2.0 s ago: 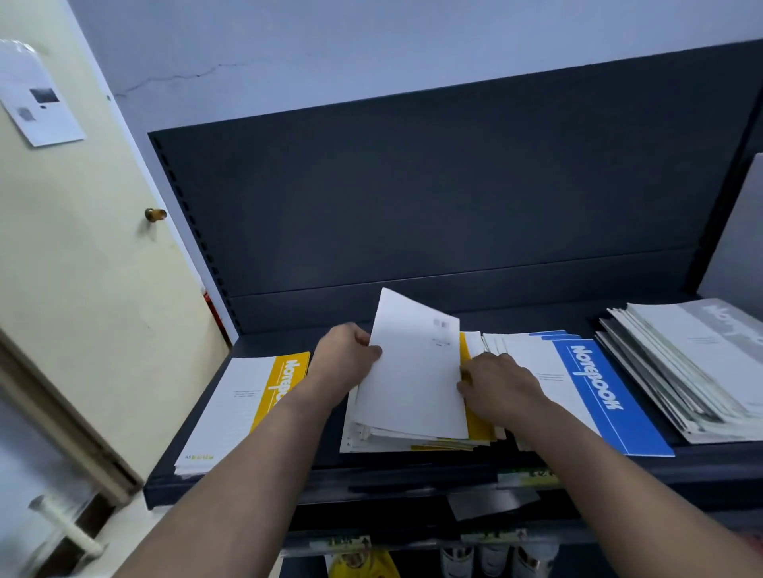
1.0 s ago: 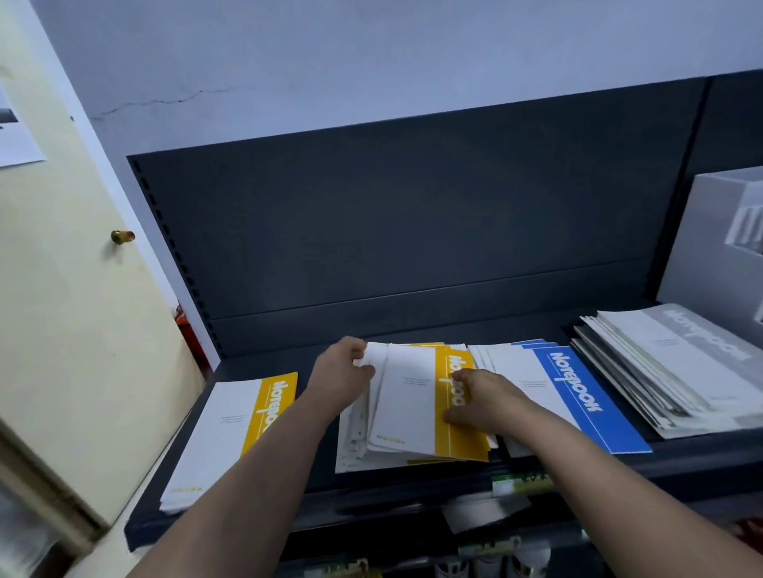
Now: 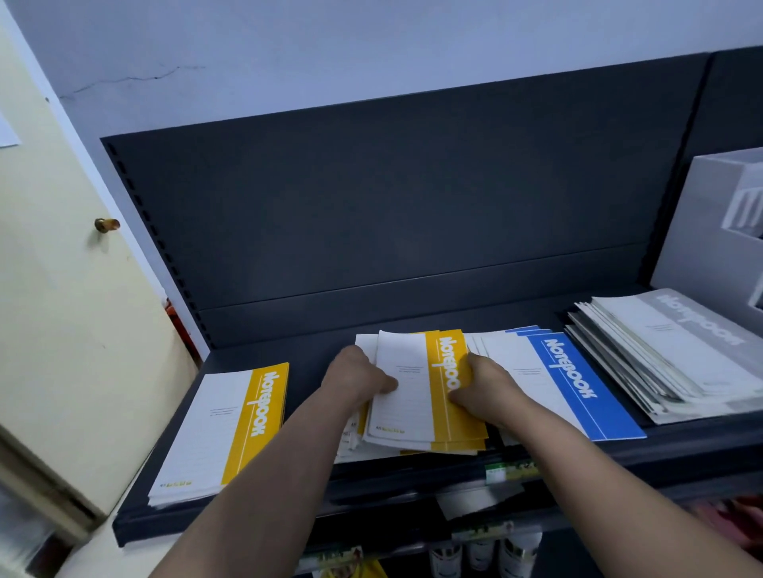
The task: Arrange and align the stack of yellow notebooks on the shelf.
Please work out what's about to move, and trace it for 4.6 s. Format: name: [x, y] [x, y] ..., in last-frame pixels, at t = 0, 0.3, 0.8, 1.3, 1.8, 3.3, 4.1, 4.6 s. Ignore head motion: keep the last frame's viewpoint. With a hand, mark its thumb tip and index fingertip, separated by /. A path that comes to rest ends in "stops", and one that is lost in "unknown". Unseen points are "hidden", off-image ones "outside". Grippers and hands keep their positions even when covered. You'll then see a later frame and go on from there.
bunch of yellow and white notebooks: [422, 389] [424, 385] [406, 327] [398, 318] [387, 309] [242, 416] [231, 430] [220, 424]
bunch of yellow and white notebooks: hidden hidden [395, 406] [395, 406] [395, 406] [395, 406] [395, 406] [408, 377]
left hand: [396, 384]/[374, 377] [396, 383]/[381, 377] [370, 325]/[358, 303] [360, 334]/[342, 291] [349, 320]/[315, 267] [186, 415]/[190, 389] [264, 376]/[266, 353] [365, 372]/[356, 365]
right hand: [453, 388]/[459, 364] [458, 380]/[454, 343] [447, 334]/[464, 266] [432, 333]/[442, 286] [428, 316]/[448, 261] [252, 410]/[260, 391] [333, 376]/[332, 351] [436, 390]/[452, 362]

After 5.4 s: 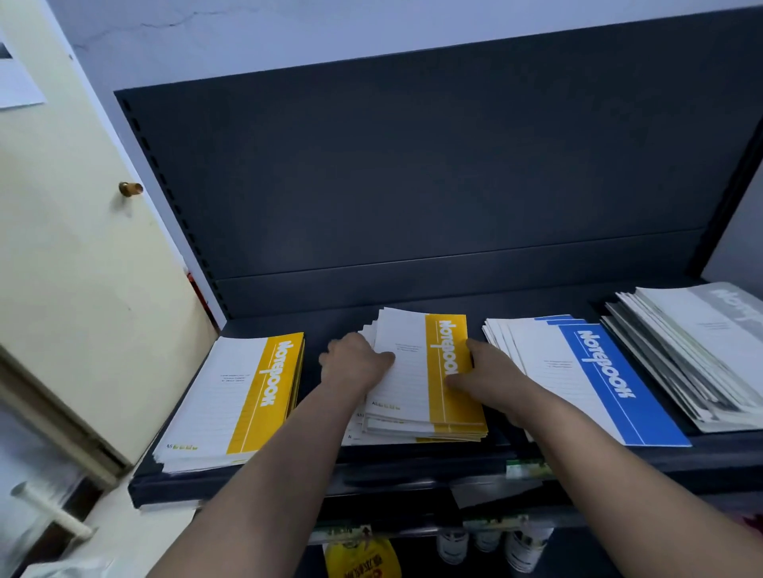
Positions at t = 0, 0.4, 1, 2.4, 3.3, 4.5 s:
bunch of yellow and white notebooks: [423, 369] [410, 368] [414, 364] [417, 301] [381, 357] [223, 392]
left hand: [391, 353]/[365, 354] [385, 355]/[364, 353] [390, 348]/[372, 336] [383, 312]/[369, 279] [352, 357]/[348, 345] [206, 383]/[193, 349]
right hand: [446, 378]/[449, 357] [429, 371]/[438, 350] [432, 369]/[445, 342] [457, 297]/[475, 244] [420, 343]/[415, 330] [268, 373]/[278, 346]

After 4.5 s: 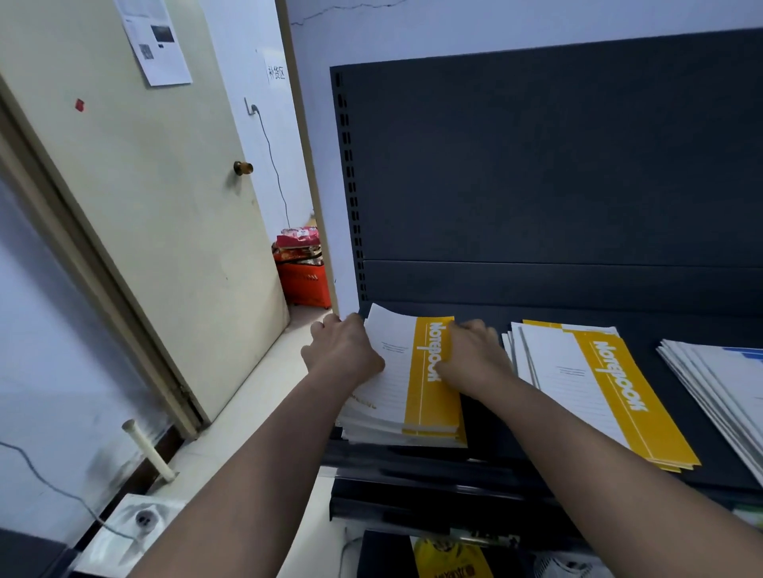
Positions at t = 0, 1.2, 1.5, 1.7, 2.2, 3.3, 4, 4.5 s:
bunch of yellow and white notebooks: [596, 391] [624, 394] [627, 392] [633, 387] [677, 315] [489, 313] [407, 364] [413, 372]
left hand: [377, 359]/[360, 324] [569, 379]/[546, 364] [578, 373]/[541, 344] [583, 362]/[554, 332] [587, 323]/[579, 299] [431, 309]/[436, 259] [371, 347]/[368, 333] [424, 321]/[415, 295]
right hand: [438, 360]/[443, 334] [642, 397]/[630, 378] [642, 398]/[632, 381] [641, 393]/[641, 363] [694, 320]/outside [521, 308]/[537, 245] [452, 355]/[443, 344] [476, 345]/[468, 318]

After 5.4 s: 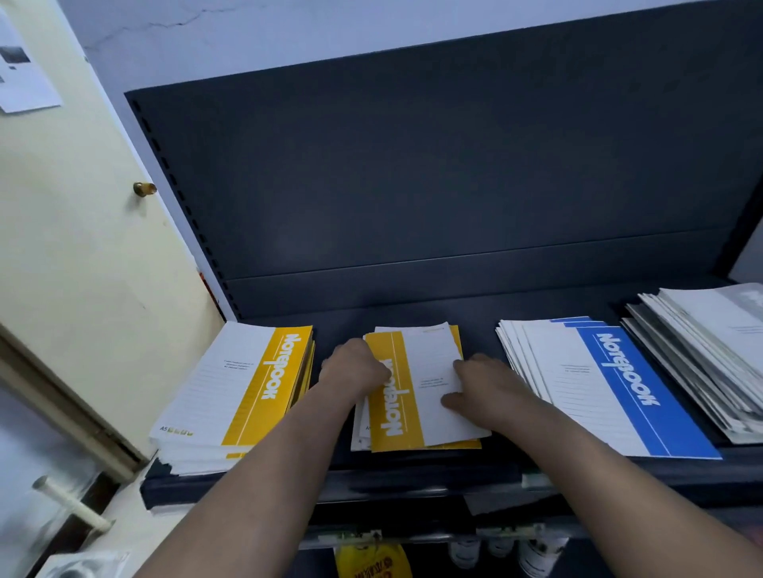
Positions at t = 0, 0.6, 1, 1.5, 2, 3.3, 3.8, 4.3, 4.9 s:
bunch of yellow and white notebooks: [420, 389] [424, 377] [424, 325] [420, 324] [418, 326] [422, 389] [428, 388] [420, 403] [420, 403]
left hand: [389, 371]/[373, 360] [397, 361]/[392, 350] [395, 325]/[385, 296] [395, 336]/[353, 283] [392, 338]/[347, 280] [393, 389]/[374, 339] [402, 385]/[385, 346] [363, 359]/[337, 333] [183, 384]/[168, 407]
right hand: [444, 393]/[458, 381] [438, 389]/[466, 322] [472, 327]/[498, 265] [464, 346]/[487, 280] [467, 337]/[495, 274] [461, 390]/[444, 342] [469, 388]/[445, 354] [417, 363]/[421, 332] [280, 382]/[284, 377]

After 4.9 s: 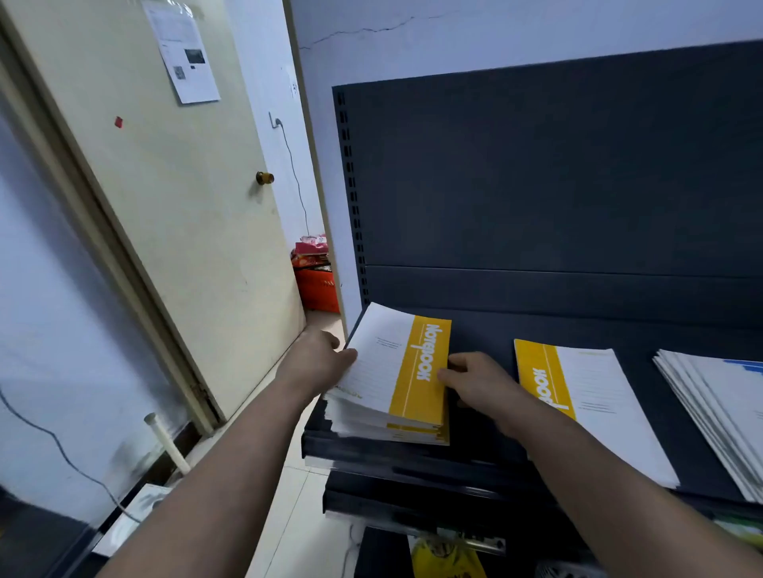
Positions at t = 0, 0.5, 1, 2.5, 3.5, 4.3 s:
bunch of yellow and white notebooks: [395, 364] [399, 363] [406, 362] [596, 419] [586, 366] [584, 403]
left hand: [349, 351]/[337, 369] [361, 351]/[356, 363] [373, 341]/[369, 350] [592, 358]/[583, 322] [535, 339]/[538, 343] [536, 372]/[535, 378]
right hand: [437, 367]/[433, 363] [432, 366]/[428, 360] [440, 365]/[432, 361] [604, 341]/[612, 349] [641, 372]/[615, 371] [635, 412]/[626, 404]

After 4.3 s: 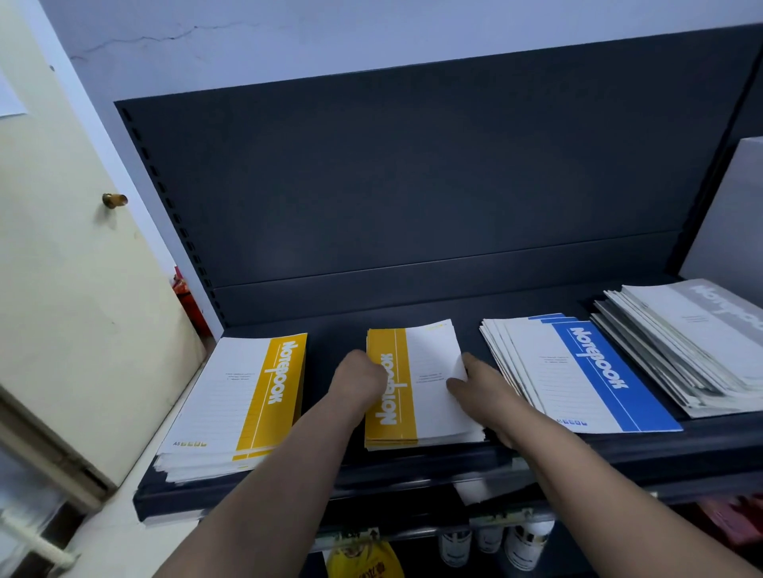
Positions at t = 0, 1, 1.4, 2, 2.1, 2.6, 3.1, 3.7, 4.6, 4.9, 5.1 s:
bunch of yellow and white notebooks: [238, 394] [238, 394] [239, 399] [239, 398] [241, 398] [267, 392] [284, 385] [281, 362] [417, 302] [416, 304] [422, 295]
left hand: [378, 365]/[378, 370] [194, 396]/[181, 407] [205, 403]/[197, 413] [198, 397]/[191, 404] [199, 395]/[194, 398] [205, 401]/[194, 402] [220, 373]/[218, 386] [229, 363]/[223, 366] [389, 314]/[374, 284] [386, 323]/[374, 291] [388, 315]/[375, 281]
right hand: [456, 382]/[453, 374] [294, 376]/[312, 364] [281, 396]/[279, 391] [284, 392]/[293, 378] [287, 392]/[297, 377] [318, 377]/[317, 370] [330, 373]/[328, 360] [322, 358]/[325, 334] [463, 306]/[471, 258] [462, 307]/[467, 263] [472, 296]/[475, 249]

